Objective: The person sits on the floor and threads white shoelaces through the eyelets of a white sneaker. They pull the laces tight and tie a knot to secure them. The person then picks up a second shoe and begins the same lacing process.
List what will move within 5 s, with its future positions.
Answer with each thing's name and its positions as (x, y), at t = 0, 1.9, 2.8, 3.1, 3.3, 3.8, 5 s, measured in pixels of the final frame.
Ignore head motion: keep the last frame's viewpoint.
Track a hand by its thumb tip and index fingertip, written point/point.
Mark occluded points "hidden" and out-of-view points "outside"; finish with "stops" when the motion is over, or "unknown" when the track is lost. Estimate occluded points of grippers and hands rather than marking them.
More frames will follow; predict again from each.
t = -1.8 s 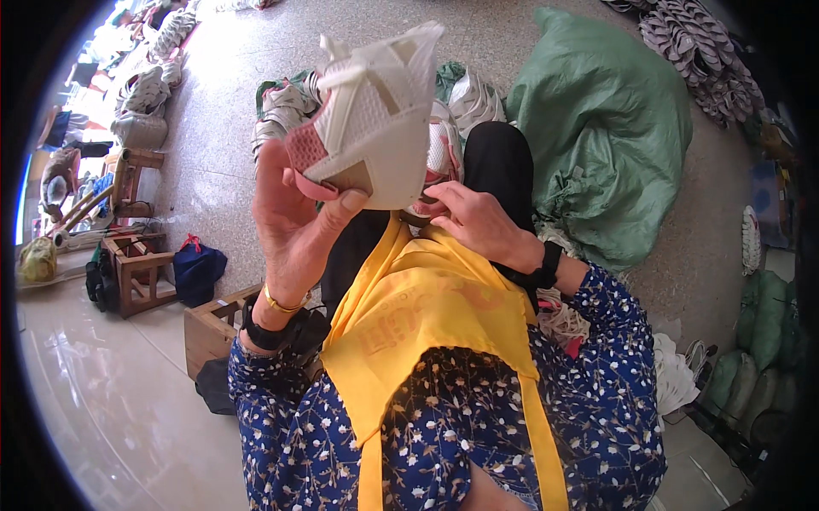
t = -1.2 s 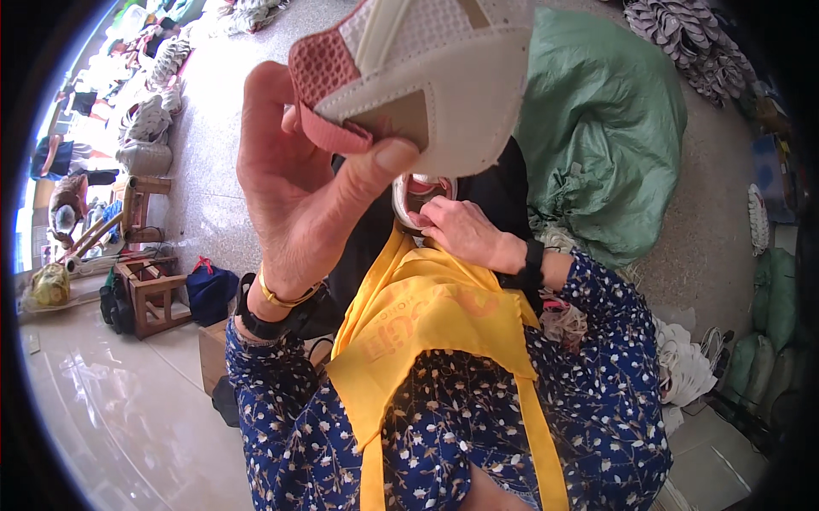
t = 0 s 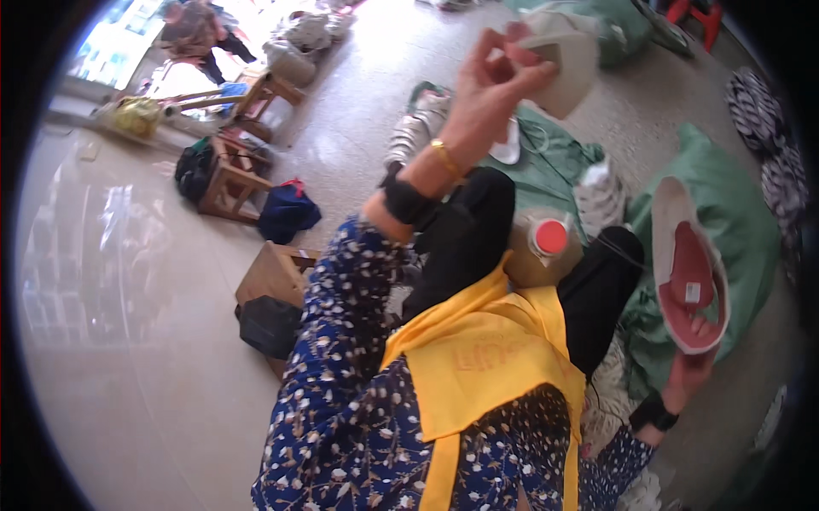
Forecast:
white and pink sneaker upper: (558, 61) (495, 129) stops
white and pink sneaker upper: (688, 266) (569, 225) (571, 236) (576, 237) (565, 237) (558, 237) (569, 240)
left hand: (547, 71)/(521, 57) (529, 263)/(528, 249) (541, 290)/(551, 269) (534, 269)/(540, 268) (521, 262)/(533, 260) (517, 261)/(528, 258) (523, 265)/(536, 261)
right hand: (711, 340)/(703, 320) (554, 285)/(559, 271) (540, 300)/(544, 288) (551, 301)/(553, 289) (619, 314)/(617, 306) (591, 375)/(595, 374) (698, 336)/(690, 334)

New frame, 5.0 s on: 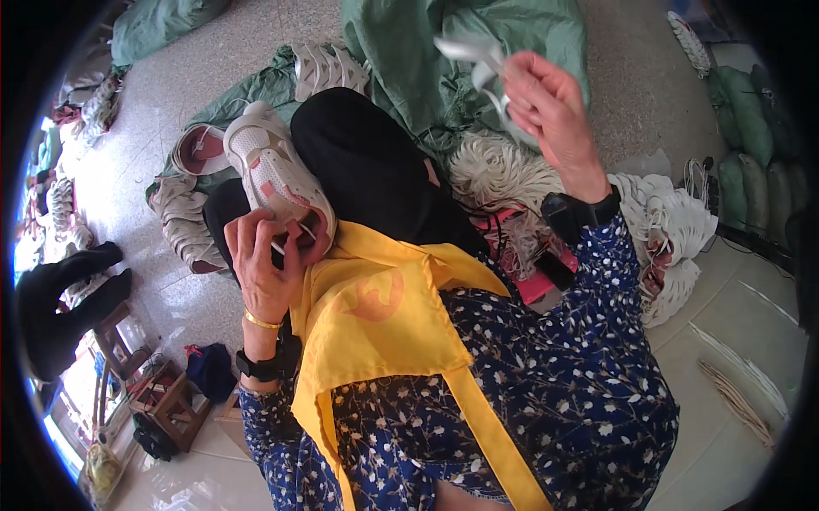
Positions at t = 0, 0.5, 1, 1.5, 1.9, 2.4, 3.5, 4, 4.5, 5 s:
white and pink sneaker upper: (279, 179) (183, 250) (183, 250) (183, 250) (183, 250) (183, 250) (234, 205) (238, 197) (247, 193) (263, 190)
white shoelace: (484, 66) (285, 211) (342, 174) (323, 225) (340, 175) (384, 143) (290, 207) (293, 199) (298, 201) (284, 153)
left hand: (286, 241)/(282, 230) (278, 222)/(287, 190) (266, 236)/(287, 247) (333, 218)/(329, 213) (287, 233)/(295, 246) (278, 233)/(291, 234) (272, 214)/(254, 218) (270, 212)/(257, 212) (278, 211)/(263, 216) (270, 164)/(253, 172)
right hand: (508, 69)/(499, 77) (287, 213)/(291, 207) (417, 77)/(422, 85) (333, 203)/(346, 200) (397, 113)/(412, 119) (497, 64)/(503, 69) (301, 196)/(297, 190) (304, 193)/(297, 188) (310, 195)/(306, 191) (290, 151)/(296, 146)

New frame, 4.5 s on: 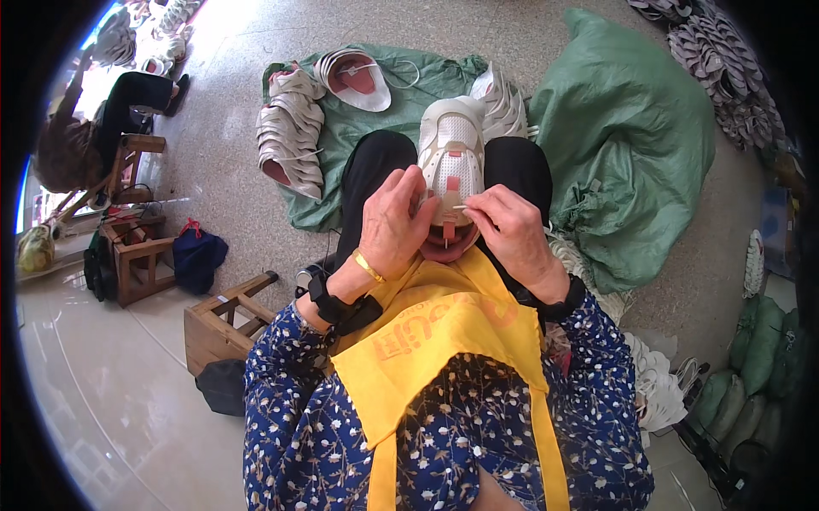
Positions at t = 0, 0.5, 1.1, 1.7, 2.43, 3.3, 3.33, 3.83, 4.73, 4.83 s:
white shoelace: (461, 207) (474, 162) (471, 156) (461, 153) (452, 150) (436, 154) stops
left hand: (433, 198)/(421, 192) (454, 158)/(436, 150) (455, 156)/(436, 149) (453, 156)/(437, 150) (447, 156)/(441, 150) (339, 170)/(334, 169) (344, 170)/(339, 166) (359, 163)/(361, 156) (297, 165)/(295, 161) (272, 171)/(270, 168)
right hand: (474, 211)/(476, 207) (483, 166)/(489, 166) (482, 156)/(485, 157) (470, 150)/(475, 154) (458, 152)/(463, 144) (503, 166)/(501, 151) (504, 164)/(501, 148) (496, 158)/(495, 149) (502, 159)/(495, 149) (509, 158)/(503, 150)

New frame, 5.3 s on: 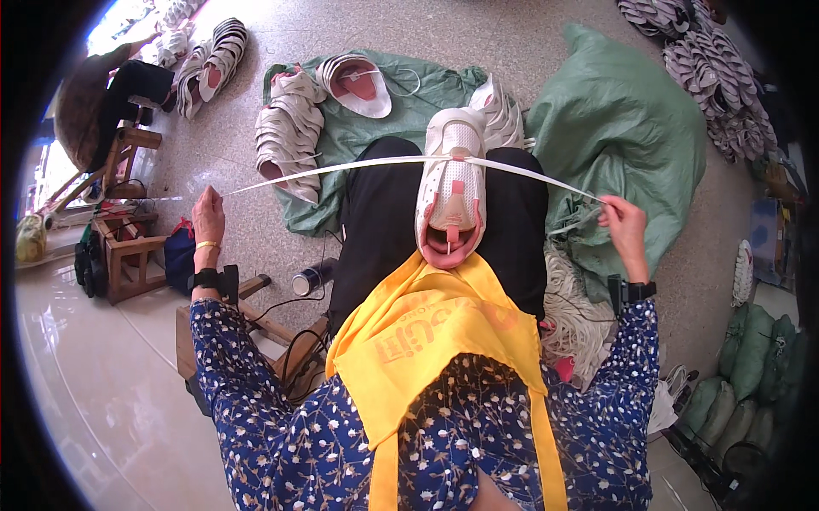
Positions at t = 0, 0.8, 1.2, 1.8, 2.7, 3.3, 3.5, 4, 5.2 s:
left hand: (217, 197)/(214, 197) (180, 197)/(177, 200) (176, 194)/(172, 196) (181, 157)/(176, 161) (415, 175)/(408, 171) (425, 157)/(418, 157) (429, 158)/(423, 156) (435, 147)/(429, 148) (439, 156)/(432, 152)
right hand: (607, 204)/(601, 197) (670, 272)/(667, 268) (679, 280)/(677, 278) (679, 237)/(675, 242) (495, 169)/(494, 164) (488, 154)/(484, 144) (488, 153)/(482, 143) (482, 156)/(480, 145) (476, 155)/(480, 148)

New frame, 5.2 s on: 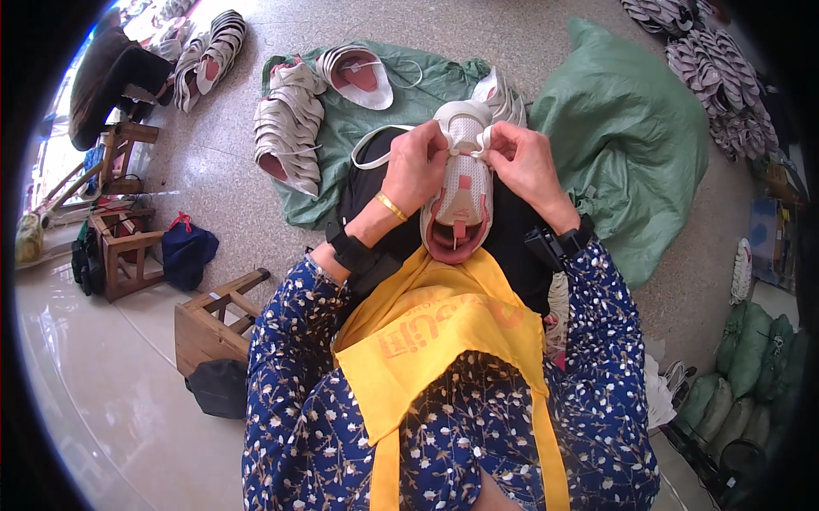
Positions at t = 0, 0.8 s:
right hand: (483, 149)/(487, 142) (483, 173)/(492, 155)

